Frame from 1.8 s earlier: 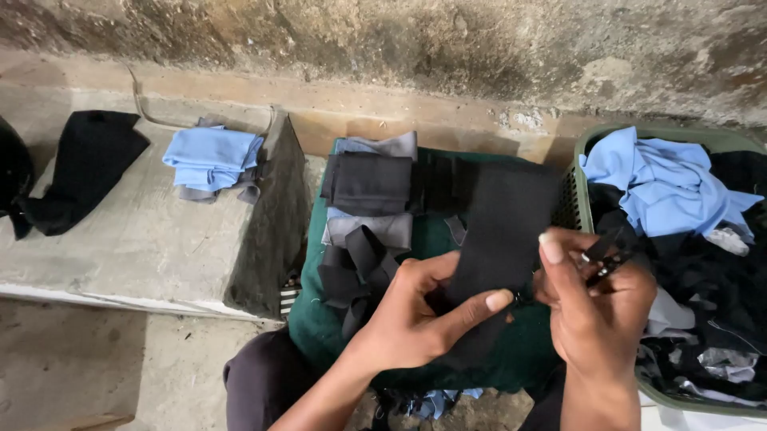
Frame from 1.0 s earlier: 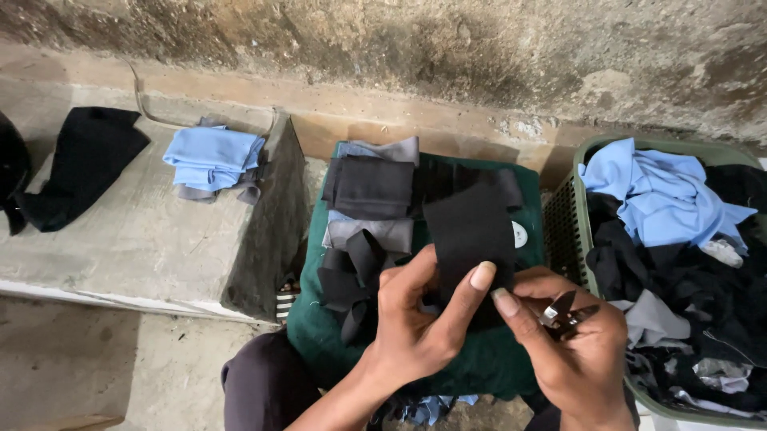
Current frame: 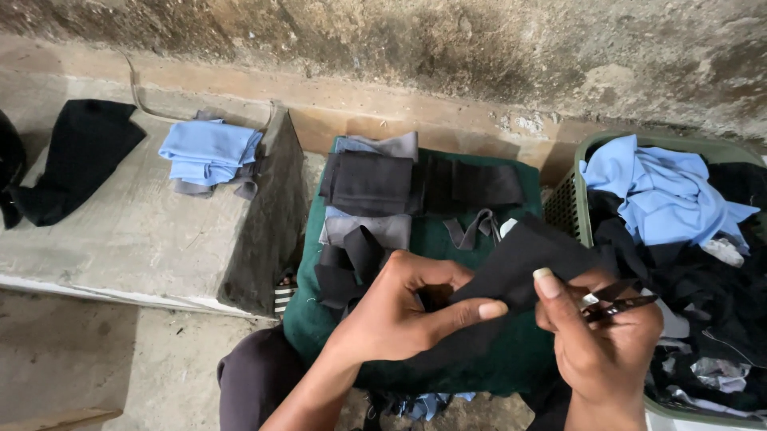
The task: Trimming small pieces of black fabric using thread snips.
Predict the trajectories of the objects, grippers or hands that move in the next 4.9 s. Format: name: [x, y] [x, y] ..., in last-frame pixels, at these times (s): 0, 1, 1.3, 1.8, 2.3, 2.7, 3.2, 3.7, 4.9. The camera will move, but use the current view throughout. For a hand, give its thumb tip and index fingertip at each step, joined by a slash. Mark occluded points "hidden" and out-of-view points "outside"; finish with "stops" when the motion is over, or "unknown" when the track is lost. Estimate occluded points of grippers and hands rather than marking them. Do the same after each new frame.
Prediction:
black fabric strip: [509, 273] [484, 284] [475, 279] [468, 262] [483, 259] [435, 248] [453, 274] [463, 273] [451, 260]
small metal thread snips: [609, 303] [646, 282] [644, 290] [625, 294] [575, 284] [535, 316] [562, 322] [566, 310] [551, 319]
left hand: [499, 307]/[462, 324] [407, 252]/[419, 270] [408, 258]/[398, 271] [396, 218]/[372, 222] [471, 277]/[502, 285] [449, 266]/[458, 229] [471, 296]/[488, 276] [477, 308]/[493, 244] [472, 284]/[480, 230]
right hand: [545, 281]/[549, 294] [581, 271]/[593, 280] [578, 275]/[585, 286] [559, 277]/[567, 280] [518, 272]/[523, 274] [481, 313]/[484, 319] [514, 297]/[501, 287] [511, 297]/[509, 280] [499, 308]/[492, 305]

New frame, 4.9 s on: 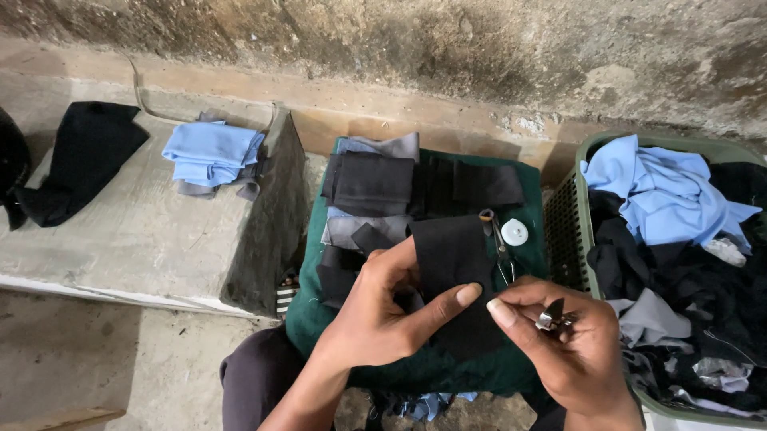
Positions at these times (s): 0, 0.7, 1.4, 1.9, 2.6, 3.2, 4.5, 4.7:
black fabric strip: [453, 261] [429, 236] [426, 232] [425, 239] [421, 255] [467, 298] [435, 256] [450, 252]
small metal thread snips: [552, 320] [543, 322] [541, 319] [549, 321] [549, 315] [577, 285] [557, 308] [579, 296]
left hand: [474, 285]/[481, 231] [457, 257]/[443, 188] [455, 251]/[441, 195] [469, 277]/[433, 171] [466, 285]/[449, 184] [499, 341]/[519, 272] [427, 222]/[399, 154] [440, 243]/[437, 181]
right hand: [501, 309]/[493, 307] [492, 315]/[485, 310] [497, 311]/[483, 311] [497, 325]/[490, 300] [497, 313]/[485, 302] [525, 268]/[510, 256] [503, 317]/[525, 323] [526, 292]/[544, 308]

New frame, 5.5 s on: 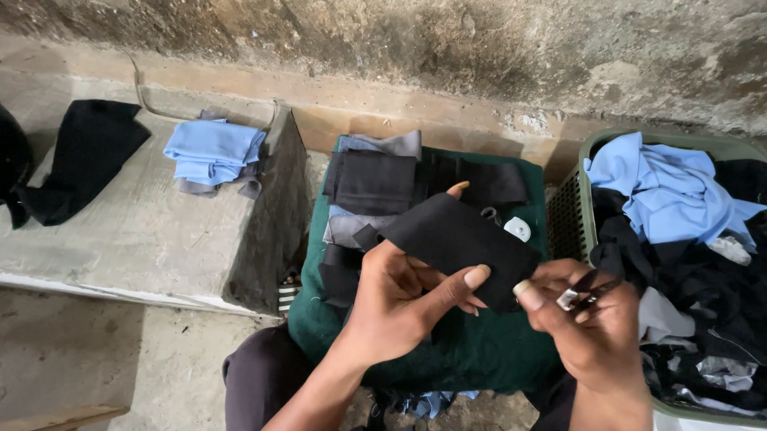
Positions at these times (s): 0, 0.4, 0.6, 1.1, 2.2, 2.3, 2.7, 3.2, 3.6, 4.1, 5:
black fabric strip: [458, 243] [460, 240] [481, 279] [469, 299] [463, 291] [461, 288] [462, 289] [464, 286] [462, 285] [465, 286] [473, 314]
small metal thread snips: [580, 295] [594, 294] [590, 292] [564, 312] [580, 336] [582, 331] [582, 329] [586, 329] [600, 324] [592, 325] [586, 319]
left hand: [482, 278]/[460, 193] [477, 272]/[469, 277] [457, 314]/[422, 343] [484, 317]/[444, 317] [498, 297]/[496, 302] [495, 292]/[493, 294] [496, 289]/[492, 292] [499, 287]/[499, 293] [492, 278]/[488, 290] [498, 283]/[481, 306] [485, 269]/[489, 279]
right hand: [526, 287]/[526, 291] [533, 283]/[539, 289] [534, 282]/[536, 286] [512, 306]/[500, 315] [526, 311]/[518, 309] [530, 306]/[520, 301] [530, 308]/[526, 295] [531, 299]/[526, 294] [542, 292]/[541, 287] [532, 294]/[530, 290] [537, 295]/[532, 267]

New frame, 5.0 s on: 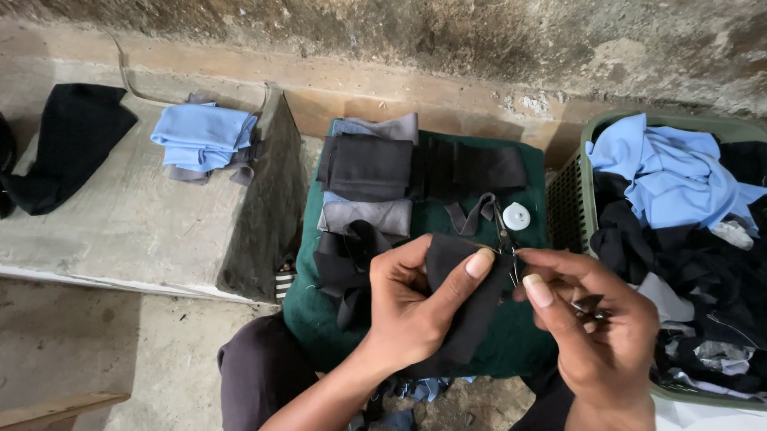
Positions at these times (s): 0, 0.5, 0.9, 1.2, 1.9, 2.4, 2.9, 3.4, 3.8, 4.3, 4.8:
small metal thread snips: [587, 309] [587, 310] [595, 304] [596, 300] [580, 310] [589, 309] [595, 299] [601, 295] [581, 303] stops
right hand: [536, 284]/[531, 255] [535, 272]/[522, 268] [547, 260]/[534, 256] [533, 266]/[542, 253] [521, 281]/[518, 301] [527, 279]/[525, 293] [537, 271]/[527, 256] [542, 265]/[538, 252] [521, 282]/[517, 279] [524, 280]/[520, 277] [527, 279]/[517, 278]

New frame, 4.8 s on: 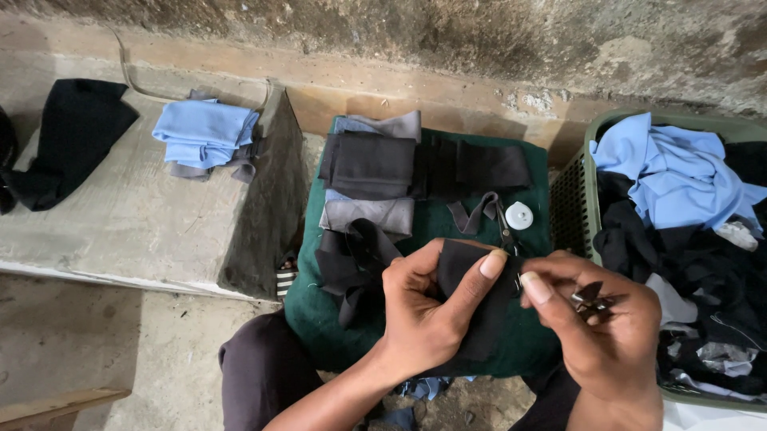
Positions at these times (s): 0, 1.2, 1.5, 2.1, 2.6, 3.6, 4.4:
black fabric strip: [487, 309] [483, 308] [484, 308] [483, 308] [487, 310] [479, 301] [472, 299]
small metal thread snips: [588, 302] [587, 302] [584, 305] [597, 300] [606, 299] [575, 304] [610, 295]
left hand: [496, 259]/[496, 262] [491, 259]/[494, 257] [493, 259]/[494, 258] [493, 258]/[493, 258] [497, 260]/[497, 263] [481, 252]/[485, 254] [473, 245]/[478, 248]
right hand: [532, 280]/[522, 279] [529, 284]/[515, 278] [524, 287]/[515, 286] [542, 277]/[530, 278] [545, 266]/[540, 274] [517, 278]/[509, 286] [555, 263]/[541, 257]

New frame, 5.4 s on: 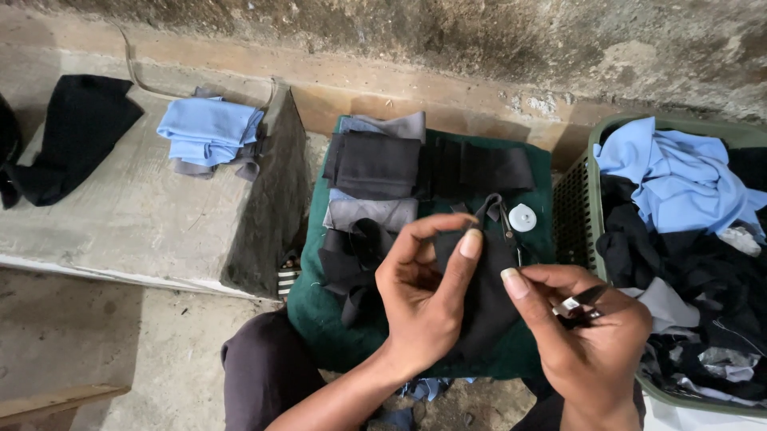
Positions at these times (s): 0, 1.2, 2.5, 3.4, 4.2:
black fabric strip: [485, 293] [498, 282] [503, 281] [496, 276] [495, 273]
small metal thread snips: [579, 308] [623, 321] [631, 309] [616, 312] [627, 311]
left hand: [472, 241]/[467, 223] [523, 295]/[509, 248] [525, 299]/[519, 249] [518, 298]/[505, 241] [521, 294]/[508, 241]
right hand: [515, 276]/[520, 279] [553, 279]/[546, 268] [570, 263]/[562, 265] [546, 280]/[536, 278] [564, 268]/[551, 264]

